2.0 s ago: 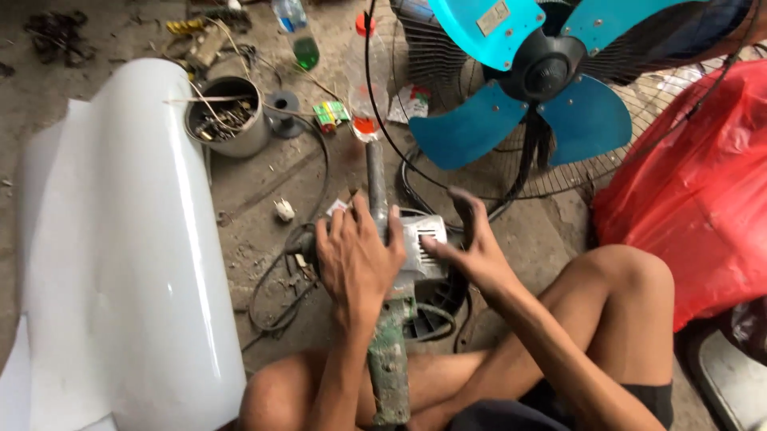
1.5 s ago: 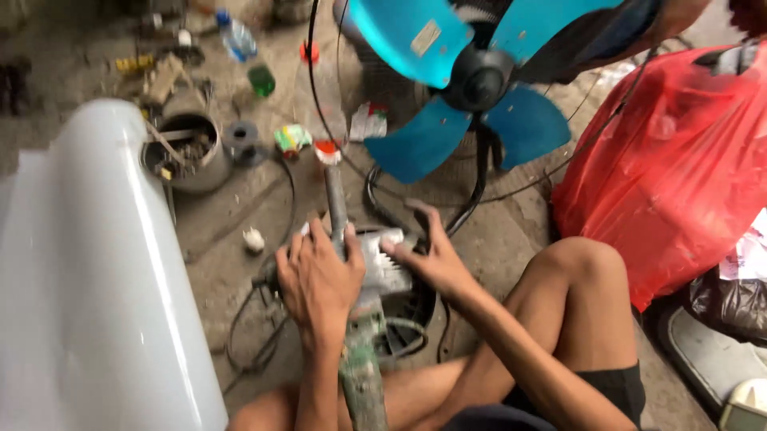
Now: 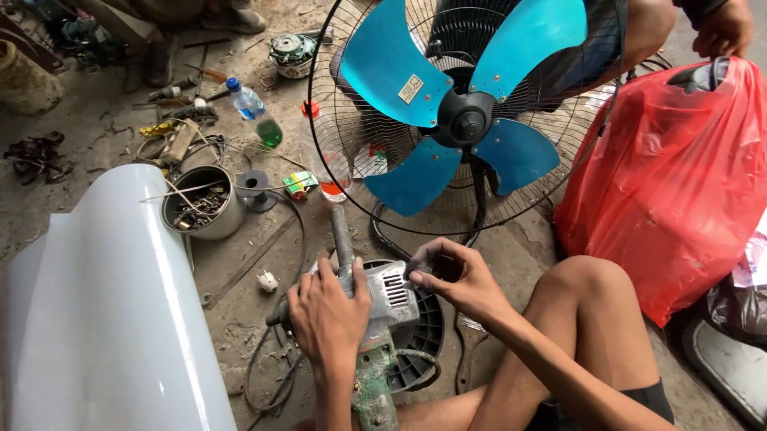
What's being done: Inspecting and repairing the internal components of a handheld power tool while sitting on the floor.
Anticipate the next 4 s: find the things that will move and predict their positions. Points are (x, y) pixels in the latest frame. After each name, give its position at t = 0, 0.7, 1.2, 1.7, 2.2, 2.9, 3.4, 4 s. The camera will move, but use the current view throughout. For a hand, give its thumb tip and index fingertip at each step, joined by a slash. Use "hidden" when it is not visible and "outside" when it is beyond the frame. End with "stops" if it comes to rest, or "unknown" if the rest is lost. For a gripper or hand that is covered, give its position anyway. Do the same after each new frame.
small dark piece of sandpaper: (422, 267) (426, 262) (417, 270) (409, 267) (424, 290) (415, 281) (411, 262) (426, 268)
right hand: (413, 281)/(414, 268) (419, 271)/(420, 259) (402, 284)/(408, 275) (395, 277)/(403, 274) (410, 302)/(422, 303) (404, 294)/(408, 284) (400, 273)/(403, 266) (413, 281)/(417, 275)

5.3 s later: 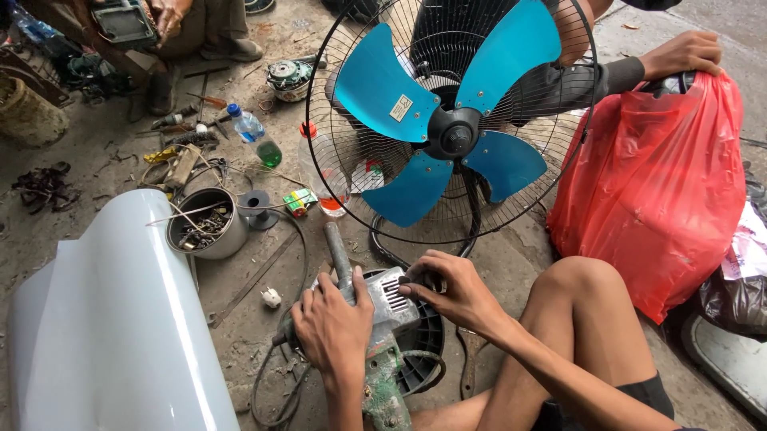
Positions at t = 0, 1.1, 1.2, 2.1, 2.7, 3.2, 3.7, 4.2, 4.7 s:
small dark piece of sandpaper: (417, 278) (411, 274) (405, 267) (415, 290) (409, 281) (419, 301) (422, 309) (407, 272) (421, 289)
right hand: (401, 293)/(410, 281) (395, 282)/(413, 277) (391, 273)/(404, 271) (397, 294)/(420, 296) (388, 283)/(409, 291) (398, 307)/(418, 313) (403, 313)/(422, 320) (389, 275)/(408, 281) (394, 293)/(413, 296)

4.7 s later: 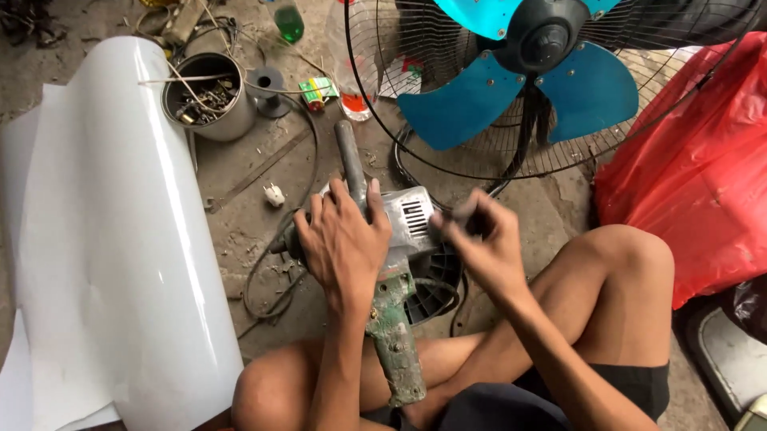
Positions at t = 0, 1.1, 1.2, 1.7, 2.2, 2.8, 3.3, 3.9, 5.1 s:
green and silver power drill: (391, 262) (383, 253) (379, 251) (383, 253) (378, 258) (383, 262) (379, 262) (381, 264) (390, 256)
small dark piece of sandpaper: (455, 218) (455, 161) (482, 166) (469, 213) (442, 218) (445, 224) (432, 184) (437, 206) (443, 183)
left hand: (376, 180)/(348, 191) (368, 184)/(334, 188) (368, 177)/(333, 185) (382, 179)/(347, 189) (383, 185)/(339, 180) (389, 186)/(344, 190) (382, 185)/(342, 197) (383, 188)/(341, 192) (388, 178)/(352, 188)
right hand: (423, 215)/(445, 223) (430, 162)/(449, 168) (456, 161)/(475, 175) (444, 218)/(457, 215) (415, 224)/(435, 224) (421, 237)/(448, 245) (411, 194)/(433, 198) (416, 218)/(438, 216) (417, 199)/(435, 169)

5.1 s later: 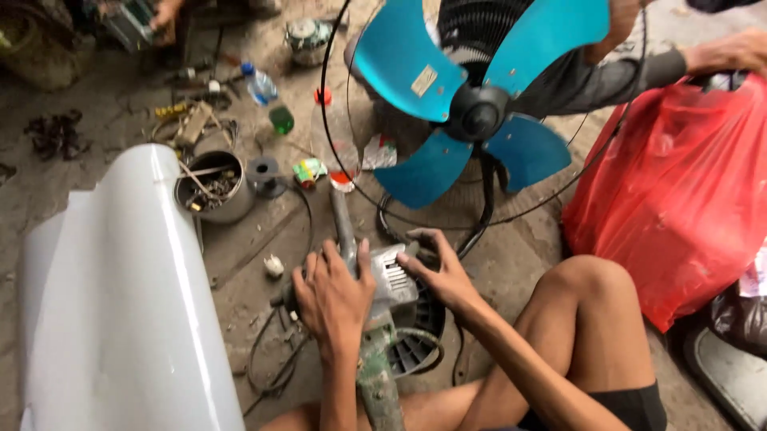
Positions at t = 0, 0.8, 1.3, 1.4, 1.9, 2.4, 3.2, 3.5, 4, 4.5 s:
small dark piece of sandpaper: (417, 244) (410, 229) (415, 250) (414, 243) (405, 239) (419, 263) (424, 277) (421, 277) (426, 250) (427, 248)
left hand: (367, 244)/(338, 256) (365, 246)/(332, 252) (359, 250)/(334, 261) (361, 249)/(327, 251) (359, 249)/(334, 259) (361, 247)/(334, 259) (362, 245)/(335, 267) (366, 246)/(336, 262) (362, 246)/(338, 273) (363, 250)/(336, 267)
right hand: (395, 260)/(409, 232) (391, 243)/(405, 221) (400, 267)/(412, 240) (397, 260)/(409, 234) (388, 248)/(404, 224) (405, 279)/(415, 251) (415, 288)/(418, 287) (411, 291)/(419, 281) (402, 279)/(418, 244) (404, 276)/(423, 239)

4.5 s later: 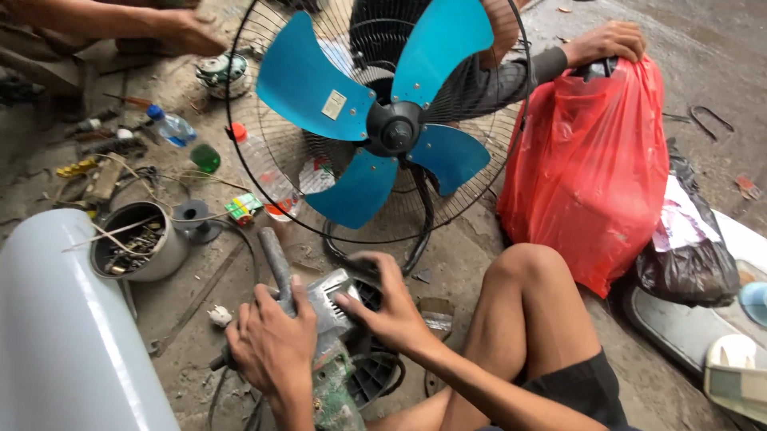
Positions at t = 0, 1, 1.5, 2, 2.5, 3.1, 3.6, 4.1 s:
small dark piece of sandpaper: (357, 266) (349, 265) (361, 272) (351, 273) (364, 286) (358, 277) (362, 268) (350, 265)
right hand: (339, 300)/(352, 258) (337, 285)/(344, 257) (346, 297)/(357, 267) (336, 289)/(349, 260) (358, 306)/(367, 279) (345, 302)/(353, 273) (344, 294)/(358, 262) (336, 289)/(347, 262)

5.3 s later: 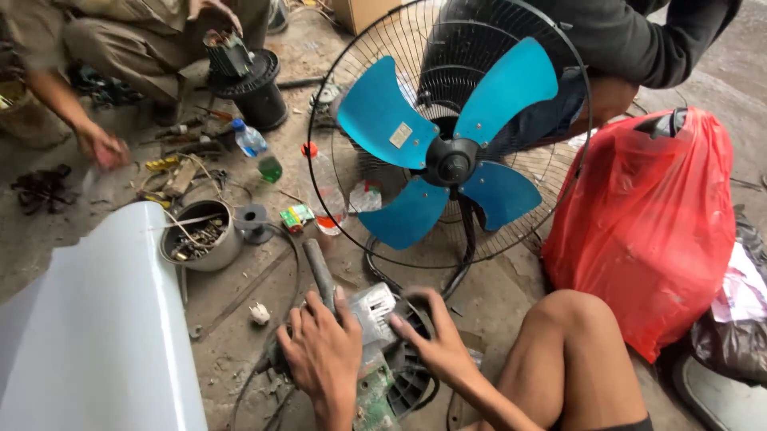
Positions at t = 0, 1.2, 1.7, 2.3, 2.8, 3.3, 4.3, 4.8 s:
green and silver power drill: (370, 356) (369, 354) (369, 361) (370, 361) (371, 359) (372, 361) (371, 365) (371, 371)
small dark piece of sandpaper: (410, 300) (403, 274) (410, 295) (410, 284) (410, 299) (392, 267) (430, 305) (398, 302)
left hand: (338, 292)/(317, 302) (334, 295)/(319, 300) (333, 298)/(322, 310) (337, 296)/(322, 310) (336, 293)/(321, 305) (339, 294)/(323, 308) (339, 298)/(325, 316) (340, 298)/(324, 314)
right hand: (393, 322)/(403, 296) (383, 299)/(400, 266) (386, 315)/(405, 284) (385, 303)/(407, 272) (388, 319)/(406, 289) (375, 277)/(386, 270) (411, 313)/(416, 307) (382, 310)/(396, 305)

